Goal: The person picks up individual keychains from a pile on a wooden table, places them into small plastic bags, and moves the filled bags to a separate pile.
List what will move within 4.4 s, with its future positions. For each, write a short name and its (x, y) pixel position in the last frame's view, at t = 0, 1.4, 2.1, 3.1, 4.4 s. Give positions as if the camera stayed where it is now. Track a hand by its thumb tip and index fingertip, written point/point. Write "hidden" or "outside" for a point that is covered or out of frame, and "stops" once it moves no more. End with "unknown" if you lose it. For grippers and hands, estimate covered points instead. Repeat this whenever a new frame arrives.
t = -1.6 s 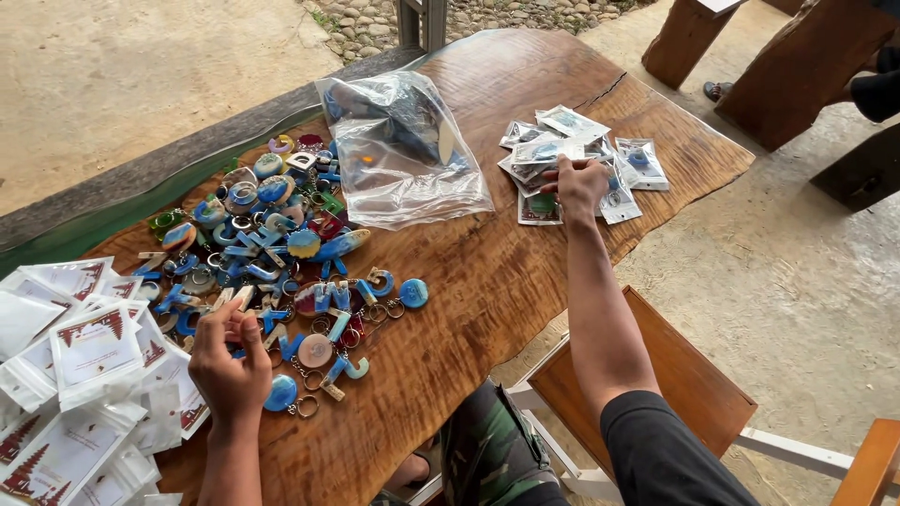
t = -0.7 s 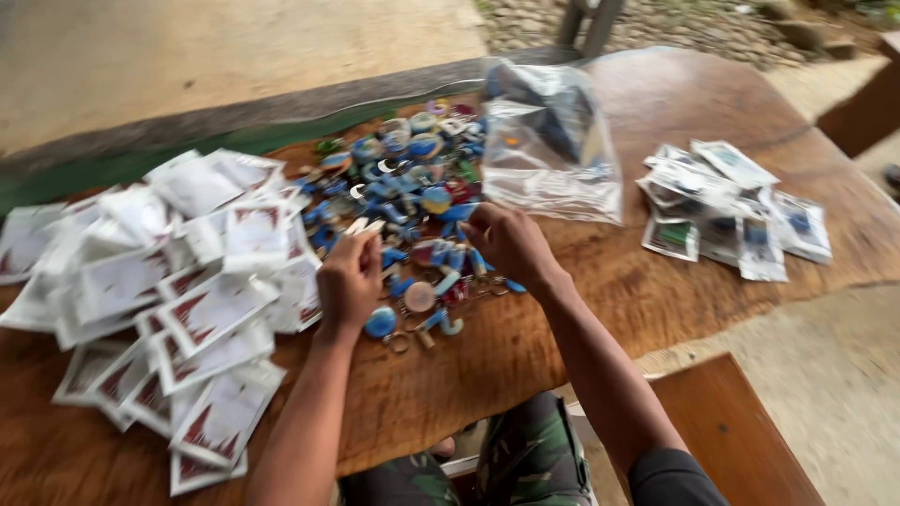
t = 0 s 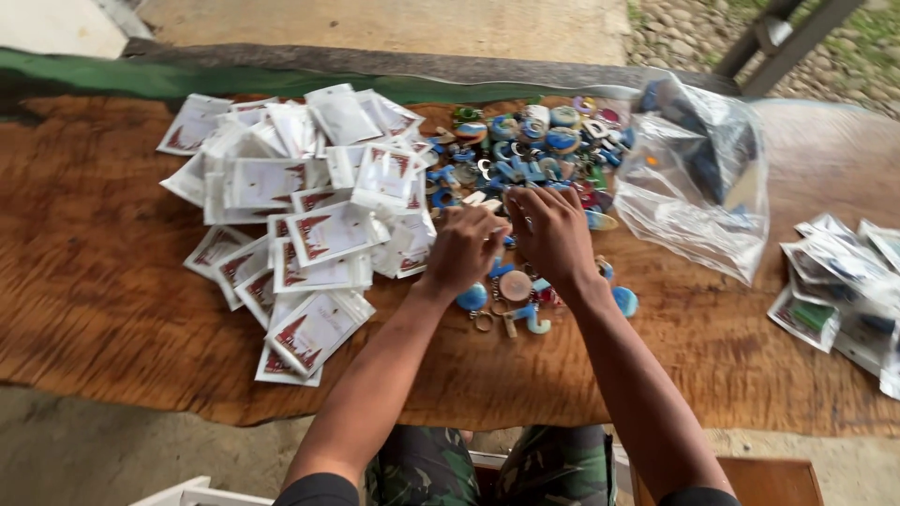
small printed plastic bag: (384, 179) (558, 196) (533, 218) (522, 221) (509, 235)
left hand: (505, 232)/(503, 232) (535, 248)/(510, 202) (512, 232)/(507, 199) (545, 264)/(525, 190) (538, 260)/(529, 208)
right hand: (510, 208)/(506, 201) (585, 209)/(578, 213) (567, 229)/(570, 214) (538, 239)/(545, 229) (524, 254)/(538, 217)

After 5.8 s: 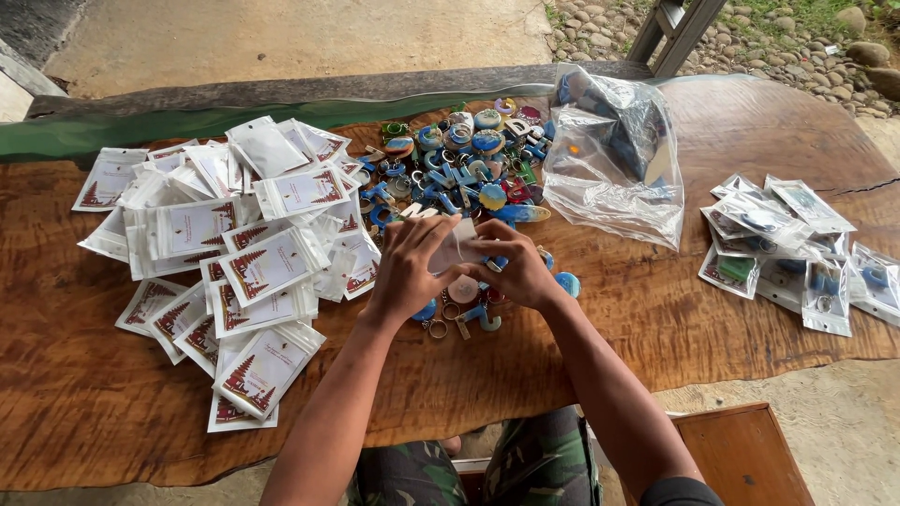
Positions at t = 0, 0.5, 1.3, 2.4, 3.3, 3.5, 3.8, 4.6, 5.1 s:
small printed plastic bag: (449, 247) (430, 229) (432, 229) (444, 237) (445, 238) (447, 239) (448, 240) (443, 236) (449, 240)
light blue resin letter keychain: hidden hidden (500, 235) (485, 223) (478, 221) (470, 226) (462, 236) (454, 233) (460, 239)
left hand: (469, 266)/(459, 218) (449, 247)/(428, 201) (451, 245)/(427, 200) (465, 258)/(449, 209) (469, 257)/(449, 207) (471, 259)/(450, 209) (473, 262)/(452, 210) (470, 255)/(439, 205) (471, 263)/(450, 212)
right hand: (461, 266)/(462, 249) (500, 259)/(497, 248) (498, 241)/(502, 215) (487, 215)/(502, 213) (488, 223)/(490, 221) (479, 227)/(483, 225) (468, 235)/(467, 227) (476, 263)/(471, 225) (482, 240)/(478, 231)

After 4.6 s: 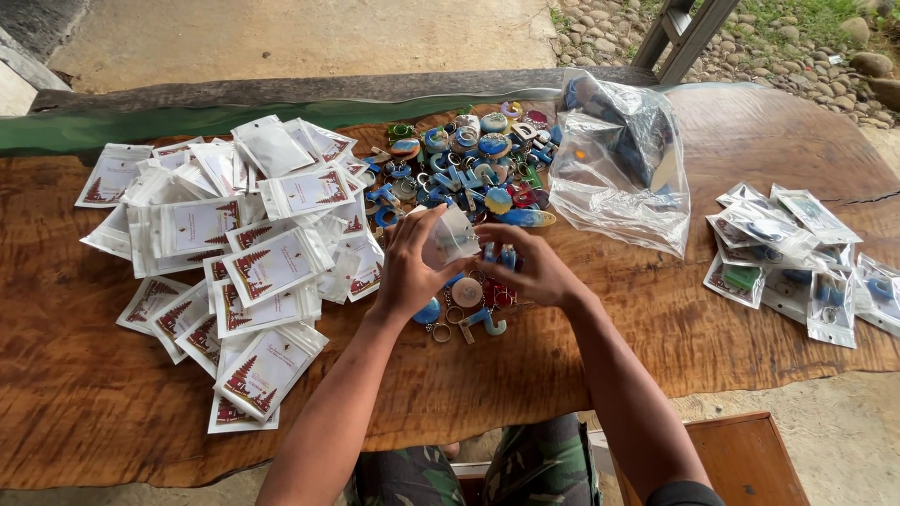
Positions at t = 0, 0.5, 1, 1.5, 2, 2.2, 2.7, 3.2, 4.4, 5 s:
small printed plastic bag: (449, 239) (454, 243) (458, 250) (461, 254) (460, 250) (460, 250) (462, 255) (466, 259) (473, 271) (472, 273)
light blue resin letter keychain: (460, 236) (466, 242) (465, 248) (463, 254) (462, 255) (461, 254) (466, 259) (470, 263) (476, 269) (474, 270)
left hand: (475, 259)/(445, 208) (476, 266)/(456, 215) (478, 274)/(466, 221) (481, 279)/(472, 225) (482, 275)/(461, 219) (482, 275)/(461, 219) (487, 279)/(468, 223) (466, 244)/(457, 217) (464, 249)/(467, 250) (466, 248)/(466, 253)
right hand: (482, 267)/(477, 228) (487, 244)/(484, 235) (480, 251)/(473, 245) (479, 259)/(471, 256) (492, 240)/(479, 260) (493, 244)/(474, 263) (476, 260)/(473, 265) (488, 247)/(494, 222) (482, 244)/(492, 260) (477, 249)/(482, 253)

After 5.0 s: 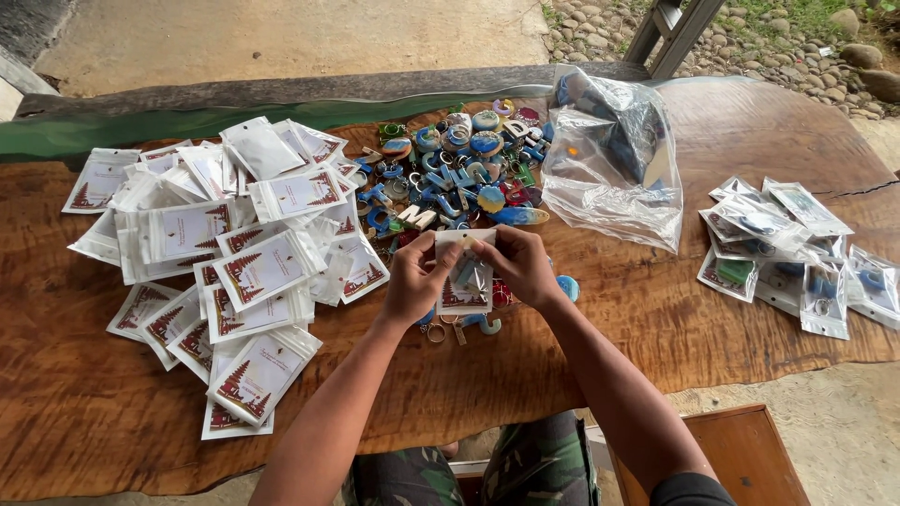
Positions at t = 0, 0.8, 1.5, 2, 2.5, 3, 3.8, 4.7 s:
small printed plastic bag: (465, 271) (463, 269) (463, 269) (461, 267) (460, 267) (459, 265) (465, 235) (709, 177)
light blue resin letter keychain: (467, 268) (465, 267) (464, 267) (463, 266) (462, 264) (462, 264) (470, 238) (693, 180)
left hand: (459, 247)/(459, 252) (453, 244)/(456, 254) (451, 243)/(453, 253) (445, 237)/(452, 258) (440, 233)/(448, 262) (431, 232)/(439, 264) (464, 247)/(457, 220) (454, 245)/(438, 209)
right hand: (470, 248)/(475, 252) (462, 241)/(465, 252) (461, 241)/(468, 255) (469, 235)/(482, 262) (473, 230)/(485, 261) (477, 226)/(476, 258) (482, 230)/(477, 239) (688, 194)/(692, 206)

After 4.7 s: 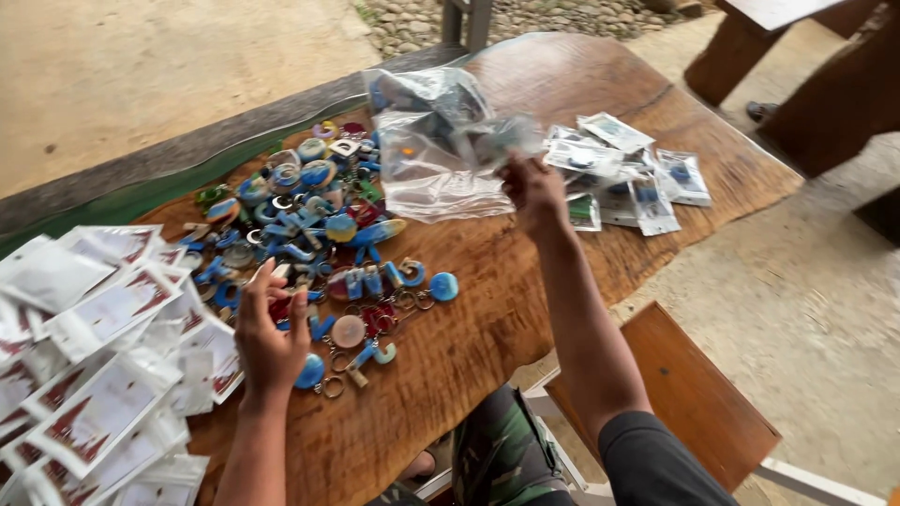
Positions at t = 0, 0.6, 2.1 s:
small printed plastic bag: (503, 142) (589, 157) (520, 181)
light blue resin letter keychain: (506, 143) (591, 160) hidden
left hand: (304, 293)/(271, 264) (305, 293)/(275, 264) (294, 291)/(294, 290)
right hand: (508, 156)/(514, 166) (598, 155)/(593, 171) (271, 277)/(248, 273)

